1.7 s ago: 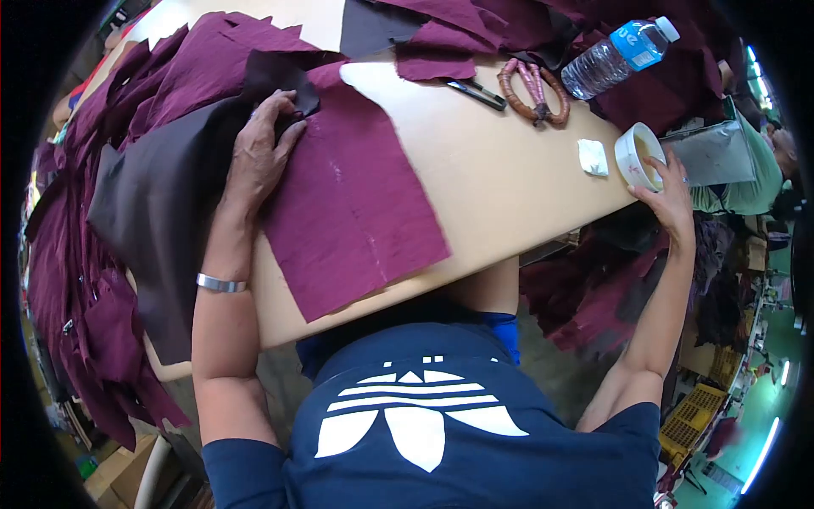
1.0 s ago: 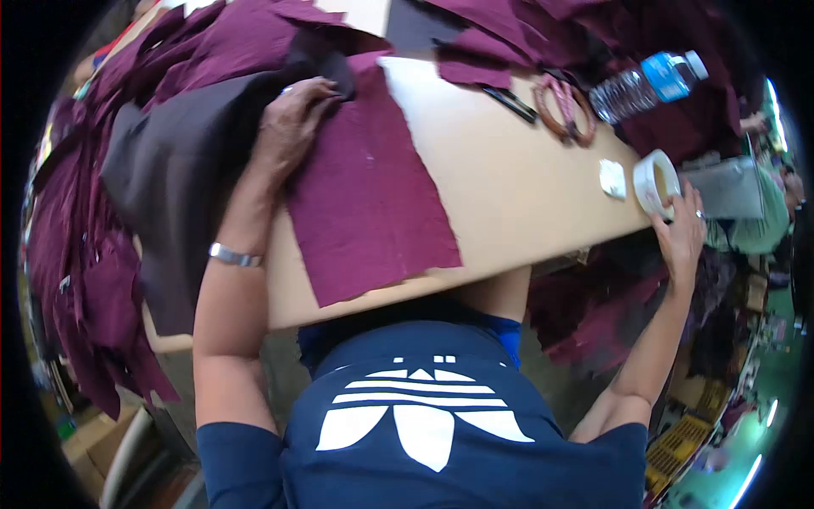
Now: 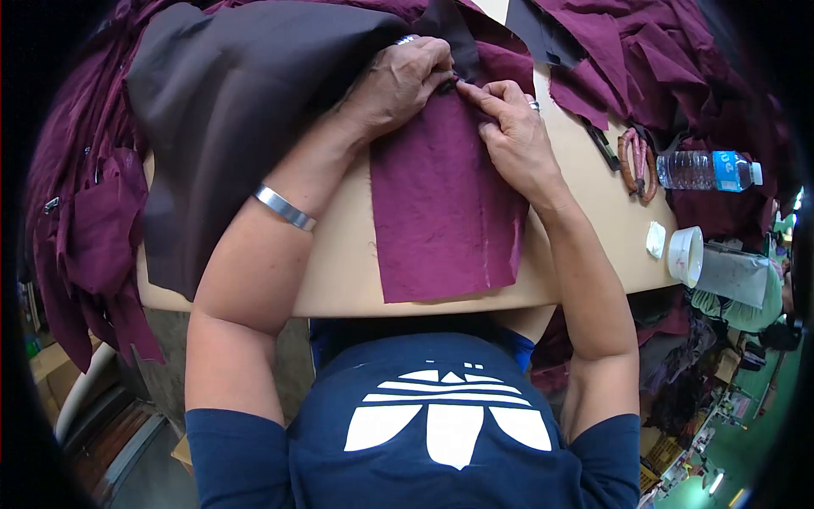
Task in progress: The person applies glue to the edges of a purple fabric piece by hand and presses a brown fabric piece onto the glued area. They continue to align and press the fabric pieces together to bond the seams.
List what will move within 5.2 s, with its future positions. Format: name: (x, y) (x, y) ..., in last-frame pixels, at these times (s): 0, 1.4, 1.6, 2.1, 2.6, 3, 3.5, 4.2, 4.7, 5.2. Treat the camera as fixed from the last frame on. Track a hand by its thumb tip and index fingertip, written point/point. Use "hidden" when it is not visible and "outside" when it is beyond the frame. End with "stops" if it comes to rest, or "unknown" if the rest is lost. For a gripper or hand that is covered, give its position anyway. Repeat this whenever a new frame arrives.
purple and dark brown garment piece: (388, 140) (395, 142) (395, 143) (394, 143) (413, 123) (416, 120) (410, 128) (393, 137) stops
right hand: (488, 121)/(462, 90) (510, 245)/(481, 211) (503, 240)/(477, 205) (496, 313)/(485, 283) (684, 276)/(703, 254) (673, 276)/(687, 256) (693, 235)/(695, 230) (485, 115)/(453, 92) (492, 155)/(461, 131) (491, 199)/(466, 177)

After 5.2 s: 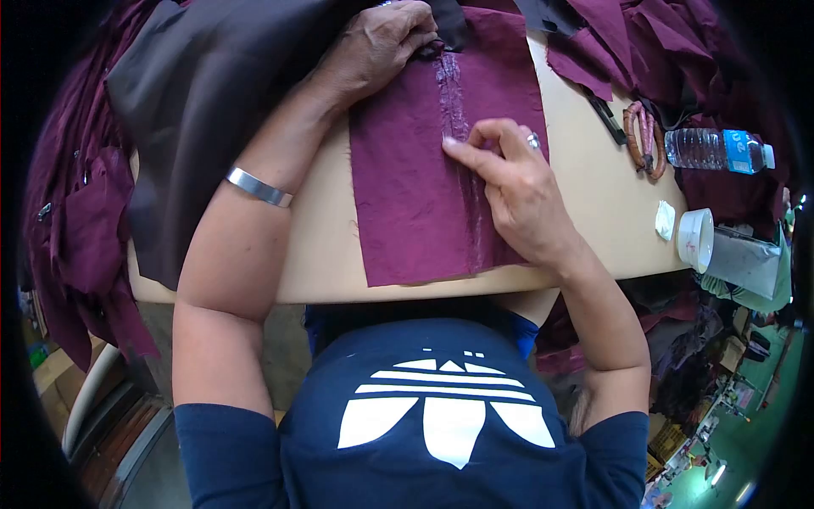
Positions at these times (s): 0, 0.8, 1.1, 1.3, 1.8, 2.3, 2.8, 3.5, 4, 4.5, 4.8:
purple and dark brown garment piece: (375, 112) (380, 114) (376, 109) (374, 109) (402, 74) (353, 56) (518, 109) (415, 121) hidden (365, 22) outside
left hand: (424, 32)/(420, 28) (426, 34)/(423, 29) (435, 34)/(430, 28) (435, 36)/(431, 29) (442, 28)/(429, 1) outside (228, 18)/(243, 6) (231, 46)/(228, 55) (471, 134)/(524, 105) (385, 62)/(413, 48) (400, 65)/(414, 27)
right hand: (483, 172)/(455, 148) (505, 226)/(472, 216) (478, 116)/(454, 93) (484, 132)/(454, 111) (576, 120)/(572, 70) (595, 125)/(620, 80) (666, 132)/(691, 122) (574, 135)/(627, 80) unknown

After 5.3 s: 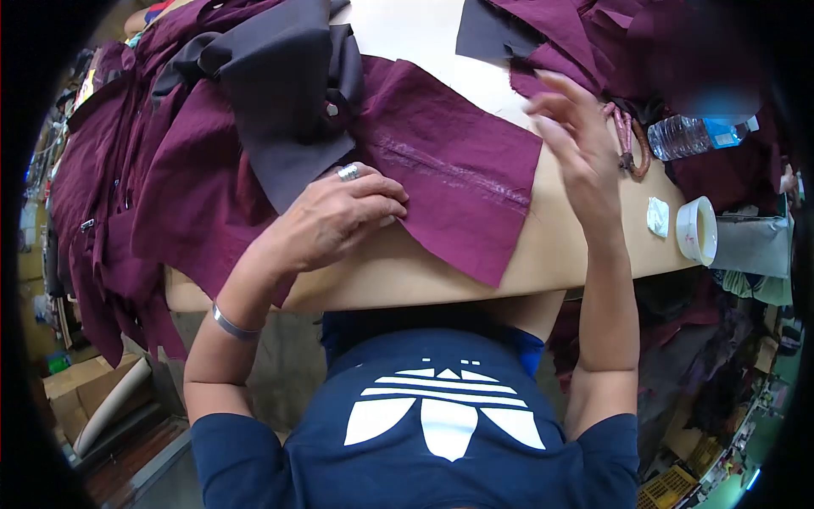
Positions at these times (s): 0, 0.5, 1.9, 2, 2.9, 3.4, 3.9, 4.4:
purple and dark brown garment piece: (324, 146) (314, 154) (455, 110) (463, 107) (469, 118) (471, 120) (470, 121) (489, 128)
left hand: (385, 220)/(400, 208) (379, 227)/(410, 209) (466, 187)/(480, 169) (470, 188)/(480, 169) (472, 185)/(478, 165) (477, 186)/(475, 165) (474, 184)/(481, 176) (489, 191)/(503, 191)
right hand: (541, 117)/(540, 79) (392, 80)/(386, 34) (473, 115)/(468, 62) (474, 117)/(468, 63) (476, 109)/(464, 64) (477, 108)/(462, 67) (476, 107)/(457, 69) (481, 114)/(464, 74)

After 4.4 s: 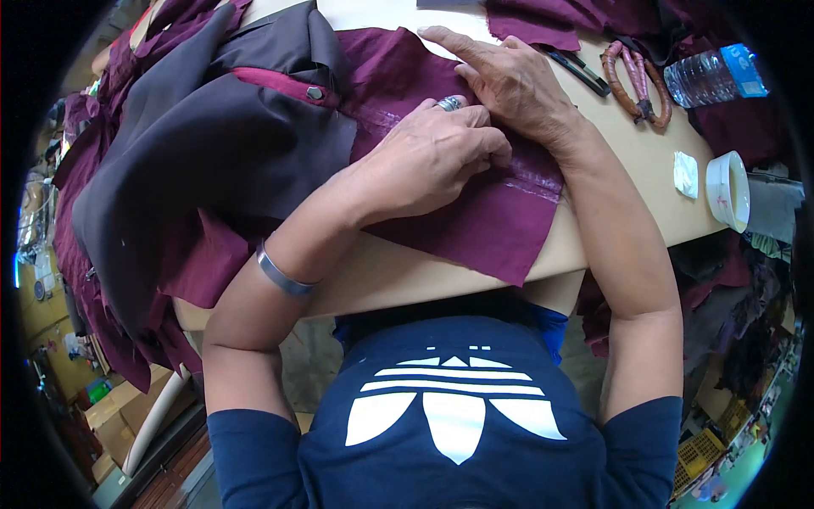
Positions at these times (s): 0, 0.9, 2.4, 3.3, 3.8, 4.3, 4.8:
purple and dark brown garment piece: (318, 137) (323, 137) (326, 169) (317, 172) (295, 143) (265, 144) (275, 131)
left hand: (478, 164)/(495, 161) (500, 176)/(526, 171) (370, 134)/(384, 128) (345, 131)/(363, 124) (310, 111)/(315, 95) (421, 201)/(432, 175) (456, 178)/(467, 149)
right hand: (457, 71)/(422, 29) (458, 71)/(419, 33) (460, 68)/(429, 38) (459, 68)/(437, 44) (429, 60)/(404, 28) (474, 99)/(453, 26) (493, 101)/(493, 29)

